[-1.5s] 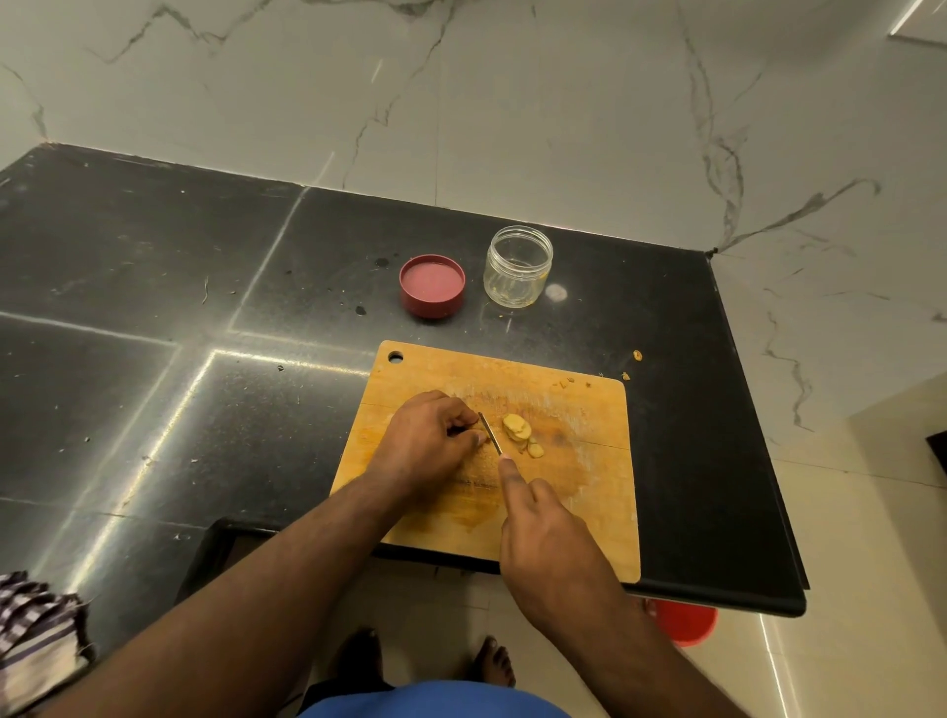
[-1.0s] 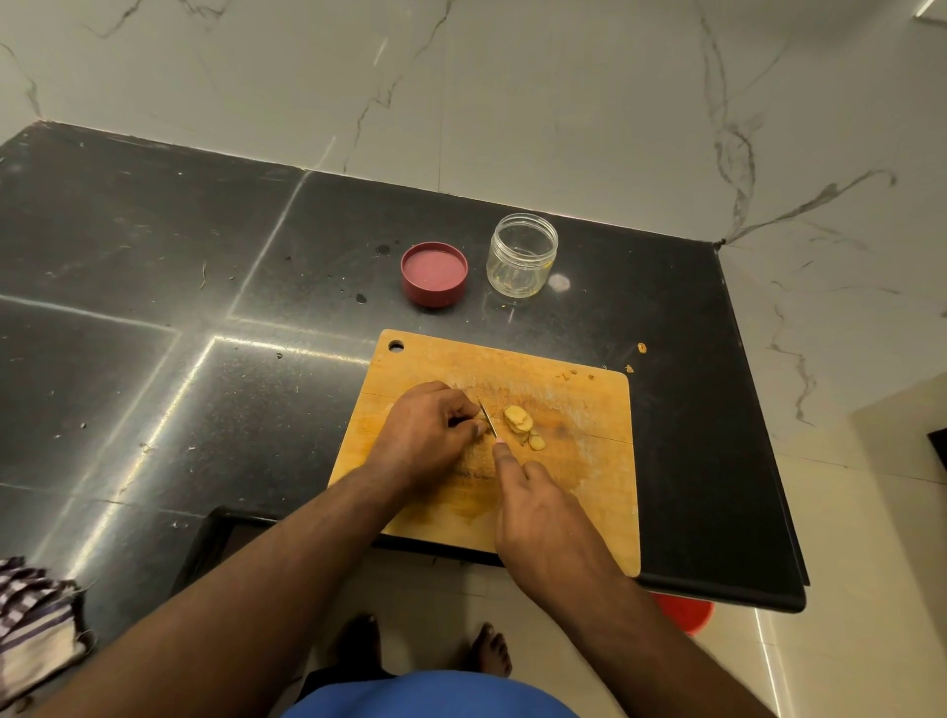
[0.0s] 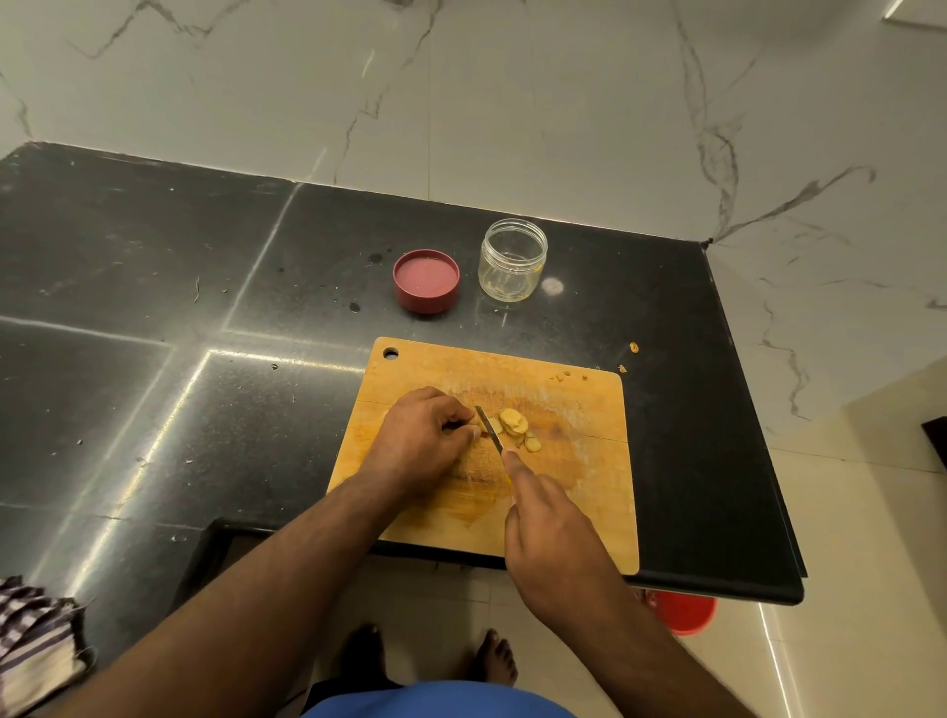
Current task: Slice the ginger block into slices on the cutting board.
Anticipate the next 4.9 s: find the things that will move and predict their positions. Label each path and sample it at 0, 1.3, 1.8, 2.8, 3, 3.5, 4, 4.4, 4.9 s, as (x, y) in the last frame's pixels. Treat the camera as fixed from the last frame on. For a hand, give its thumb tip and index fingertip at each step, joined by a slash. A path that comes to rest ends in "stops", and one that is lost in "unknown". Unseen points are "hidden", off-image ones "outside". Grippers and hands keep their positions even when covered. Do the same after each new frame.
yellow-handled knife: (500, 449) (529, 469) (498, 448) (495, 463) (520, 466) (503, 453) (488, 444) (487, 443) (519, 459)
right hand: (513, 498)/(500, 445) (537, 502)/(530, 446) (505, 495)/(500, 433) (502, 513)/(497, 447) (530, 515)/(521, 457) (509, 501)/(502, 439) (502, 495)/(489, 432) (498, 489)/(488, 429) (525, 502)/(522, 440)

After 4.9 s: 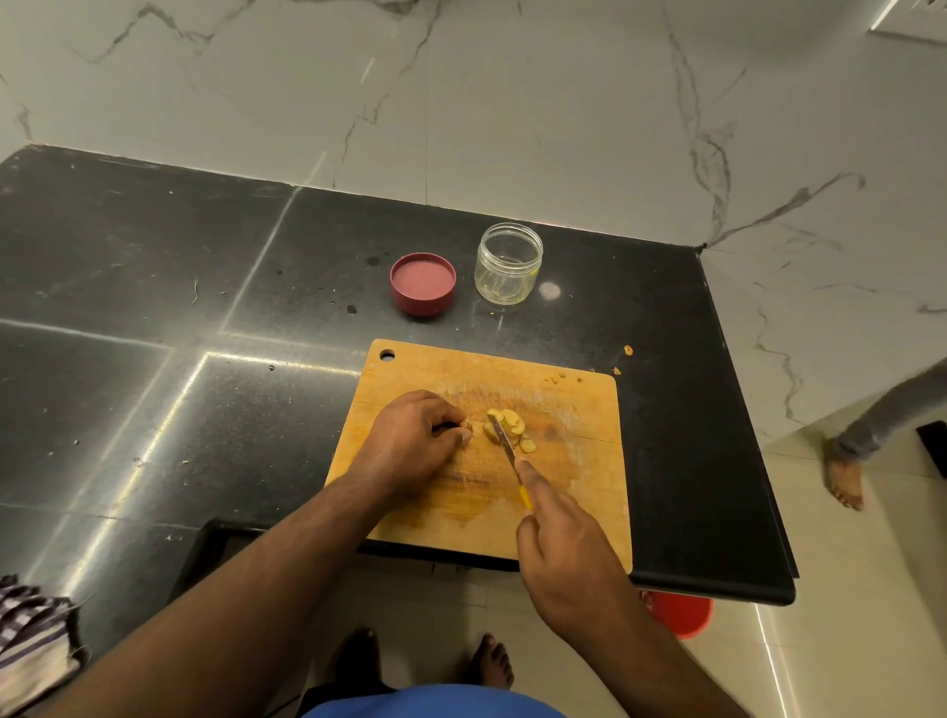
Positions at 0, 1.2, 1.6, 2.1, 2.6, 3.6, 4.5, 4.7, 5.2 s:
yellow-handled knife: (513, 459) (486, 451) (481, 444) (489, 467) (531, 462) (479, 442) (483, 455) (497, 471) (492, 451)
right hand: (519, 502)/(516, 441) (497, 505)/(485, 454) (493, 492)/(482, 430) (496, 523)/(487, 456) (537, 495)/(532, 433) (491, 487)/(481, 429) (493, 506)/(484, 440) (506, 520)/(498, 457) (497, 499)/(494, 435)

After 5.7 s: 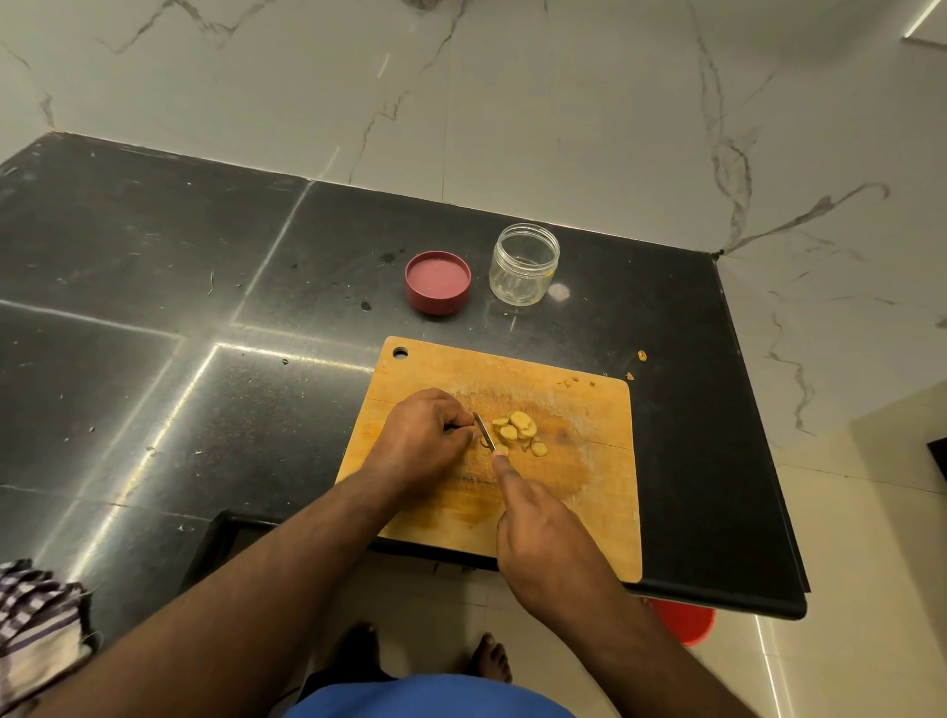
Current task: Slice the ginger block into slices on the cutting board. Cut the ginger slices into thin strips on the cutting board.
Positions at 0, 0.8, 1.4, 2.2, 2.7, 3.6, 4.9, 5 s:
yellow-handled knife: (493, 449) (520, 465) (573, 471) (518, 458) (580, 475) (517, 483) (549, 473) (548, 470)
ginger block: (471, 428) (471, 429) (466, 411) (425, 405) (448, 394) (435, 379) (491, 412) (490, 413)
pile of ginger slices: (516, 431) (516, 431) (516, 431) (467, 442) (445, 453) (445, 451) (457, 469) (457, 469)
left hand: (472, 425)/(474, 417) (472, 429)/(473, 415) (463, 413)/(476, 394) (422, 406)/(429, 400) (446, 392)/(454, 390) (436, 384)/(449, 359) (490, 410)/(500, 387) (481, 414)/(495, 388)
right hand: (503, 500)/(494, 436) (531, 512)/(526, 449) (572, 500)/(572, 441) (524, 486)/(521, 432) (576, 512)/(582, 454) (529, 524)/(525, 463) (555, 508)/(557, 453) (555, 505)/(556, 451)

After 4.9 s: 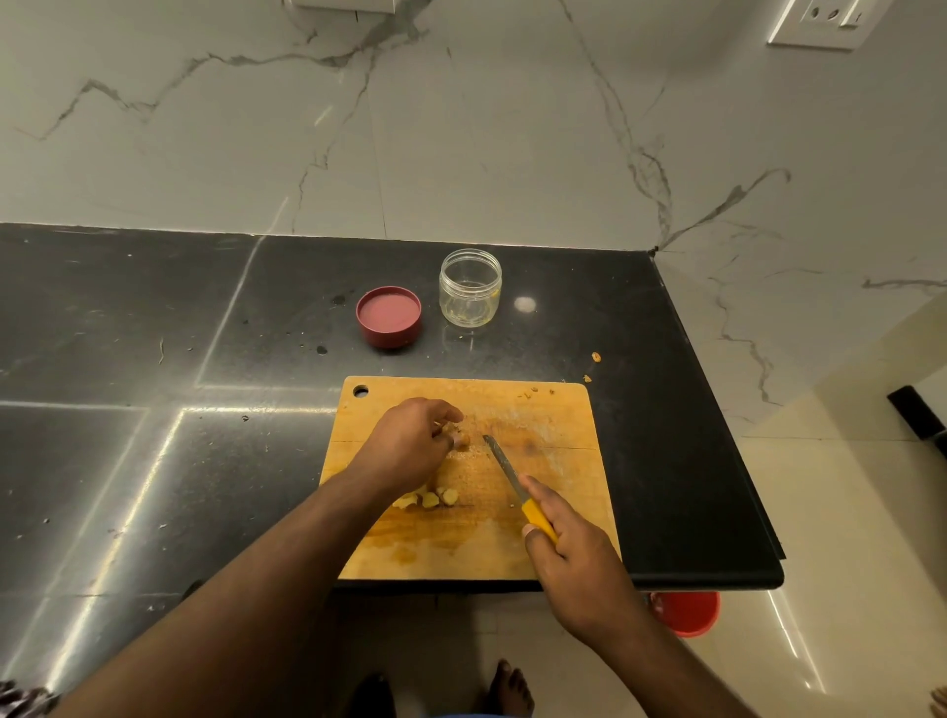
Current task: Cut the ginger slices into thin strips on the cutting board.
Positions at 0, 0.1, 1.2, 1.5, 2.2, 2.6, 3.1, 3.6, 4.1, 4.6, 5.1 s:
yellow-handled knife: (516, 486) (515, 483) (509, 480) (495, 481) (475, 460) (471, 455) (479, 466) (511, 447) (518, 447) (549, 458) (540, 436)
left hand: (454, 434)/(461, 409) (447, 439)/(457, 411) (449, 443)/(464, 411) (450, 445)/(451, 411) (452, 447)/(446, 416) (452, 447)/(446, 417) (452, 447)/(444, 419) (452, 449)/(445, 419) (447, 447)/(437, 416) (421, 435)/(451, 416) (438, 438)/(446, 422)
right hand: (527, 519)/(521, 465) (526, 517)/(520, 463) (519, 513)/(513, 457) (504, 511)/(499, 455) (483, 485)/(473, 435) (483, 475)/(468, 428) (497, 484)/(471, 445) (527, 480)/(505, 428) (530, 482)/(518, 427) (556, 492)/(546, 437) (552, 462)/(542, 413)

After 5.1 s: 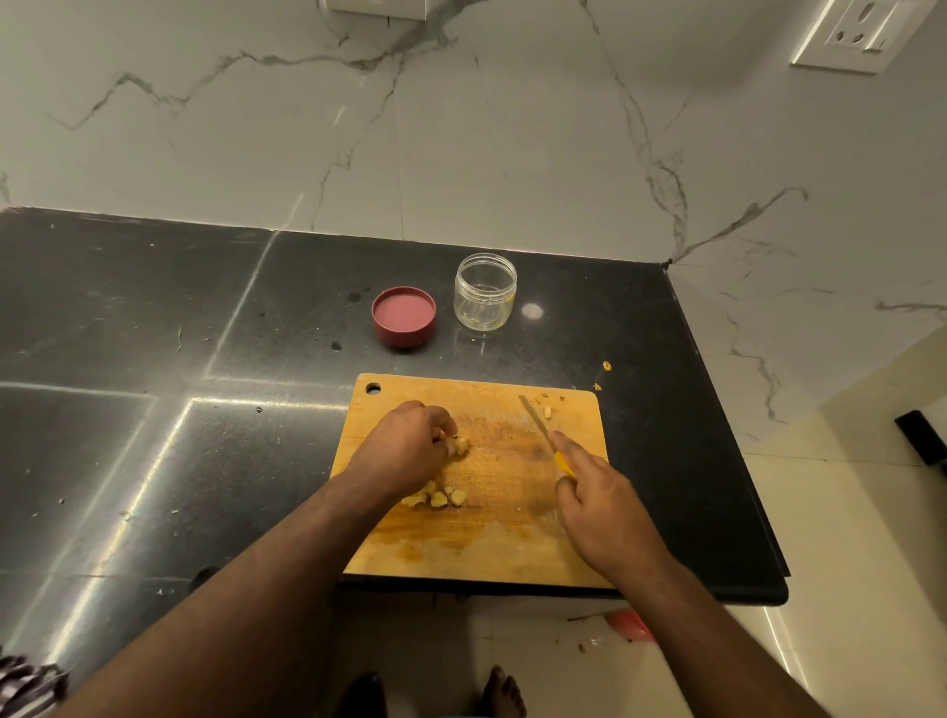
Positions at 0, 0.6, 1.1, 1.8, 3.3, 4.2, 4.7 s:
yellow-handled knife: (550, 441) (569, 460) (530, 477) (485, 465) (478, 466) (517, 468) (549, 495)
left hand: (448, 438)/(456, 424) (459, 462)/(467, 421) (470, 452)/(466, 422) stops
right hand: (561, 468)/(553, 419) (577, 490)/(573, 439) (539, 503)/(533, 451) (488, 499)/(485, 444) (485, 507)/(475, 453) (536, 495)/(519, 444) (580, 529)/(552, 483)

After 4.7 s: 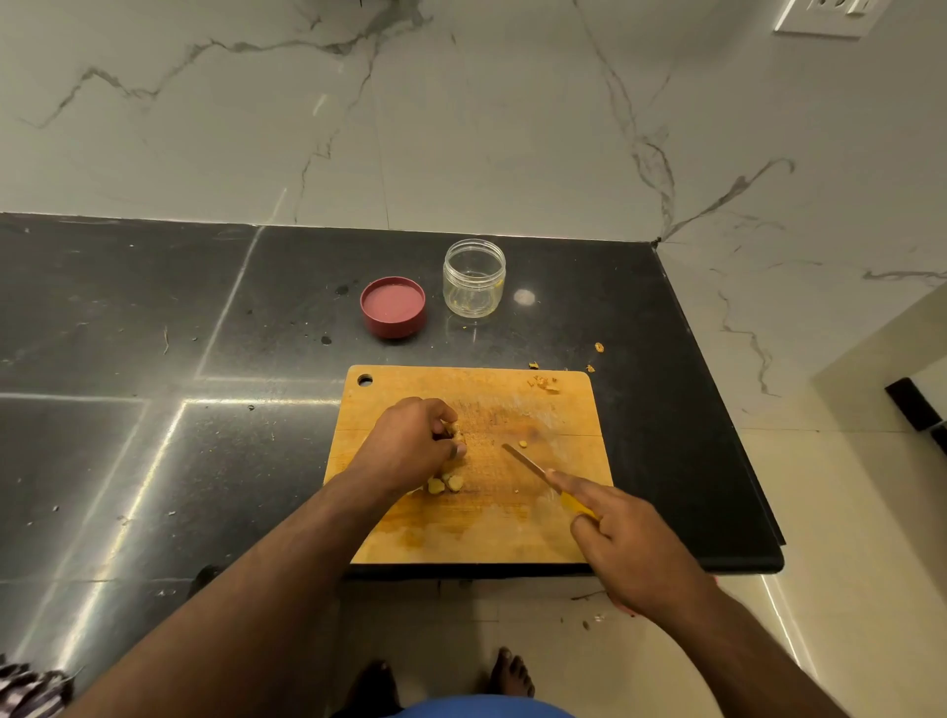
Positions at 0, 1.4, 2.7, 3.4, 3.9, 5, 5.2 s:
yellow-handled knife: (546, 477) (557, 454) (489, 466) (492, 469) (511, 463) (505, 450) (506, 448)
right hand: (577, 509)/(548, 465) (568, 477)/(557, 431) (501, 509)/(492, 456) (523, 521)/(497, 451) (538, 500)/(513, 454) (538, 480)/(506, 438) (542, 467)/(506, 432)

